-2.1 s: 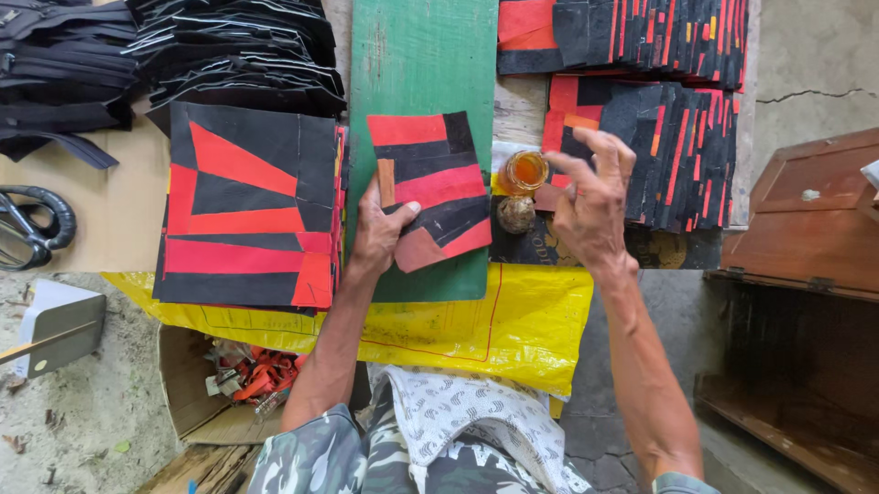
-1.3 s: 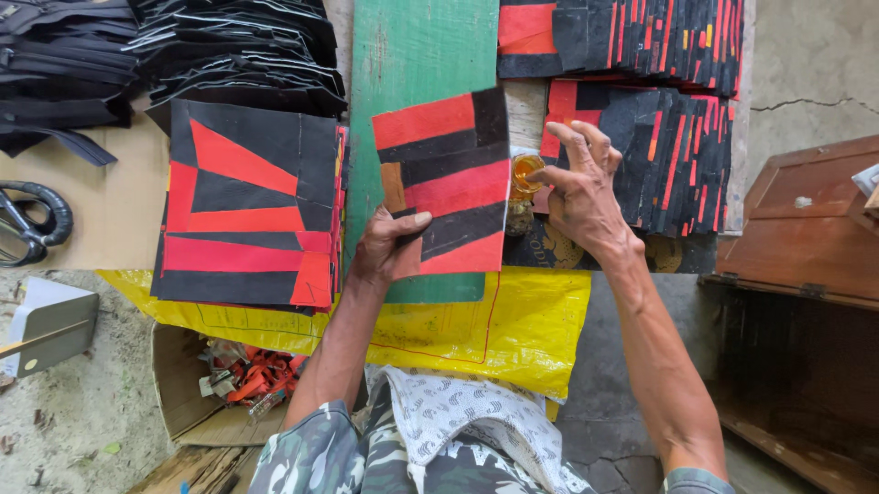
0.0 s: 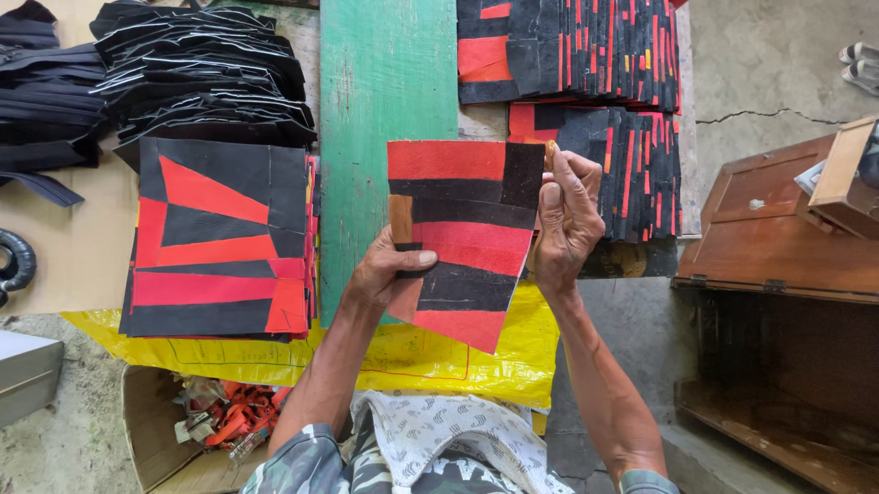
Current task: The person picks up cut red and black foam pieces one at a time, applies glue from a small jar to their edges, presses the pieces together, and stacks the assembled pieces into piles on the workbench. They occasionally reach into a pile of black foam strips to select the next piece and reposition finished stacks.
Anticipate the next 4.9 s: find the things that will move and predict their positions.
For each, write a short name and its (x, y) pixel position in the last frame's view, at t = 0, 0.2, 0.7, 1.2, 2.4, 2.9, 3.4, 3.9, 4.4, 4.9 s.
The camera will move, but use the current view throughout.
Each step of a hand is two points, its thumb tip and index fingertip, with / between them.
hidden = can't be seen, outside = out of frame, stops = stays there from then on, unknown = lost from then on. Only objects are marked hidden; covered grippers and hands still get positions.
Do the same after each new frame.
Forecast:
red and black striped panel with tan patch: (463, 240) (463, 239) (455, 223) (459, 235) (449, 191) (444, 183) (449, 195) (454, 216) (426, 194) (430, 174)
left hand: (428, 257)/(437, 222) (429, 256)/(435, 218) (425, 247)/(431, 208) (427, 252)/(431, 215) (427, 226)/(429, 194) (425, 220)/(426, 185) (427, 226)/(429, 193) (425, 238)/(431, 207) (405, 232)/(396, 171) (418, 223)/(406, 167)
right hand: (547, 186)/(555, 150) (550, 192)/(553, 153) (530, 212)/(532, 179) (542, 186)/(543, 147) (533, 225)/(531, 187) (534, 234)/(525, 192) (543, 225)/(529, 172) (548, 206)/(538, 151) (528, 202)/(508, 197) (527, 200)/(507, 202)

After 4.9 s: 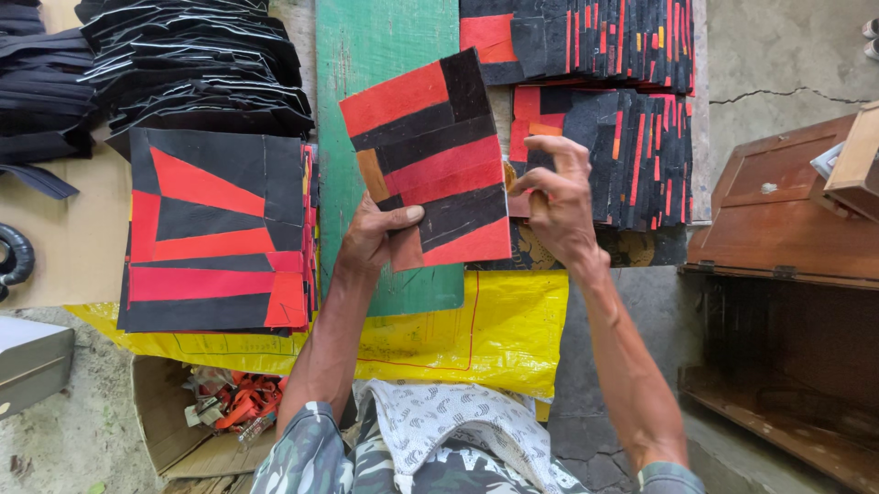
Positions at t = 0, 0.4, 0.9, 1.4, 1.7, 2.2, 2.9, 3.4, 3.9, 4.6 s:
red and black striped panel with tan patch: (431, 162) (444, 154) (443, 149) (437, 140) (437, 141) (428, 134) (473, 166) outside outside outside
left hand: (419, 213)/(406, 155) (427, 202)/(423, 155) (427, 199)/(419, 145) (426, 192)/(416, 137) (425, 192)/(409, 135) (419, 186)/(407, 135) (445, 213)/(450, 150) (505, 29)/outside outside outside
right hand: (532, 188)/(511, 190) (534, 208)/(537, 171) (539, 221)/(534, 186) (534, 231)/(535, 195) (526, 232)/(531, 196) (532, 246)/(531, 214) (554, 228)/(542, 167) outside (676, 205)/(719, 165) (621, 226)/(662, 201)

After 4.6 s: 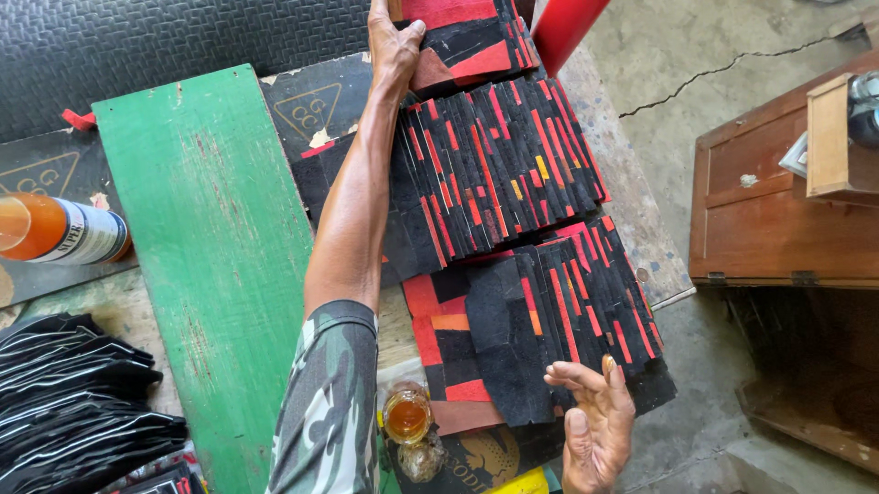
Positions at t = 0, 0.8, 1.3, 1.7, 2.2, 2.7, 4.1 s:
red and black striped panel with tan patch: (460, 34) (469, 67) stops
left hand: (425, 13)/outside (381, 22)/outside unknown
right hand: (577, 411)/(615, 361) (554, 413)/(565, 371) (453, 423)/(427, 414) (447, 402)/(427, 396) (463, 394)/(436, 393) (467, 399)/(438, 394) (471, 399)/(435, 399)

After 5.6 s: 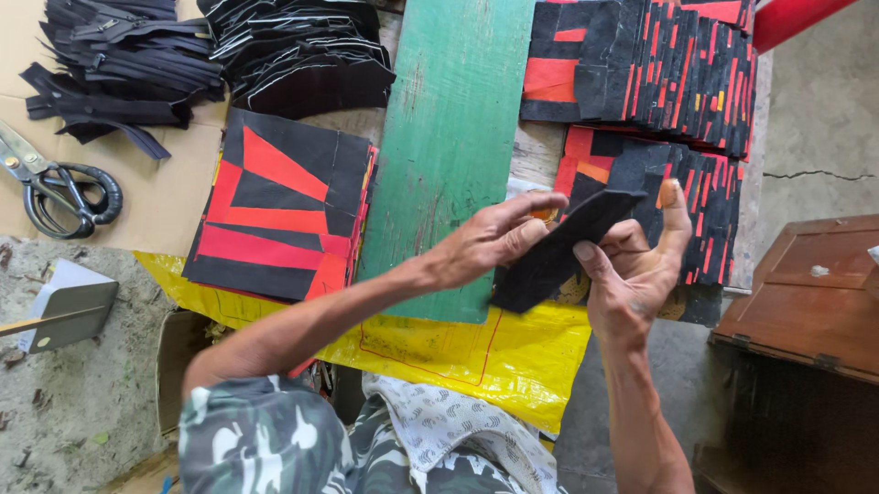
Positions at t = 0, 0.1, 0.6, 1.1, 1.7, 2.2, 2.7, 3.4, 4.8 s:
plain black tapered foam piece: (563, 250) (558, 246) (524, 260) (525, 264) (532, 254) (521, 234) (525, 247) (518, 225) (500, 192)
left hand: (531, 222)/(557, 200) (529, 238)/(544, 182) (525, 265)/(539, 213) (527, 268)/(538, 208) (528, 258)/(536, 197) (526, 238)/(525, 176) (528, 249)/(534, 188) (526, 232)/(521, 168) (500, 236)/(502, 190)
right hand: (579, 244)/(675, 189) (572, 244)/(659, 189) (609, 229)/(641, 195) (574, 224)/(596, 190) (571, 233)/(586, 197) (547, 257)/(557, 224) (571, 245)/(581, 189) (541, 271)/(550, 226) (552, 234)/(538, 221)

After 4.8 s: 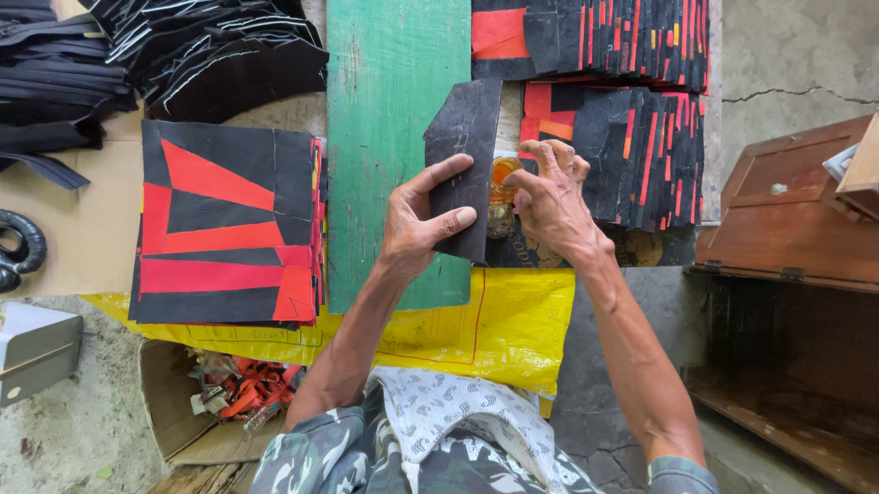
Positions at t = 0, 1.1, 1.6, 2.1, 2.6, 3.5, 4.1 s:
plain black tapered foam piece: (463, 167) (489, 152) (483, 144) (481, 131) (471, 124) (478, 135) (538, 177)
left hand: (470, 214)/(464, 164) (500, 215)/(493, 145) (498, 205)/(486, 136) (507, 205)/(487, 119) (500, 196)/(477, 113) (500, 200)/(486, 120) (517, 244)/(535, 170)
right hand: (523, 200)/(507, 189) (523, 196)/(529, 161) (526, 214)/(522, 197) (524, 242)/(530, 181) (528, 244)/(516, 218) (540, 241)/(520, 222) (583, 182)/(593, 137)

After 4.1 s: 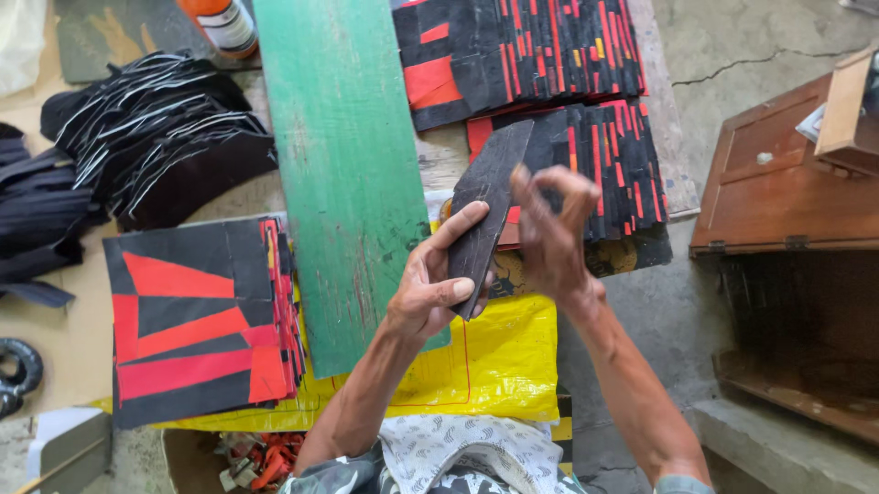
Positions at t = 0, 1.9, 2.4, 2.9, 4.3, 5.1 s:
plain black tapered foam piece: (485, 213) hidden hidden outside hidden hidden
black panel with red wedge pattern: (195, 322) (195, 322) (195, 322) (195, 322) (432, 89) (364, 119)
small glass jar of amber glue: (466, 211) (466, 211) (466, 211) (466, 211) (463, 191) (462, 192)
right hand: (529, 209)/(522, 170) (568, 225)/(600, 189) (567, 224)/(596, 187) (514, 221)/(533, 176) (459, 205)/(480, 138) (490, 200)/(464, 194)

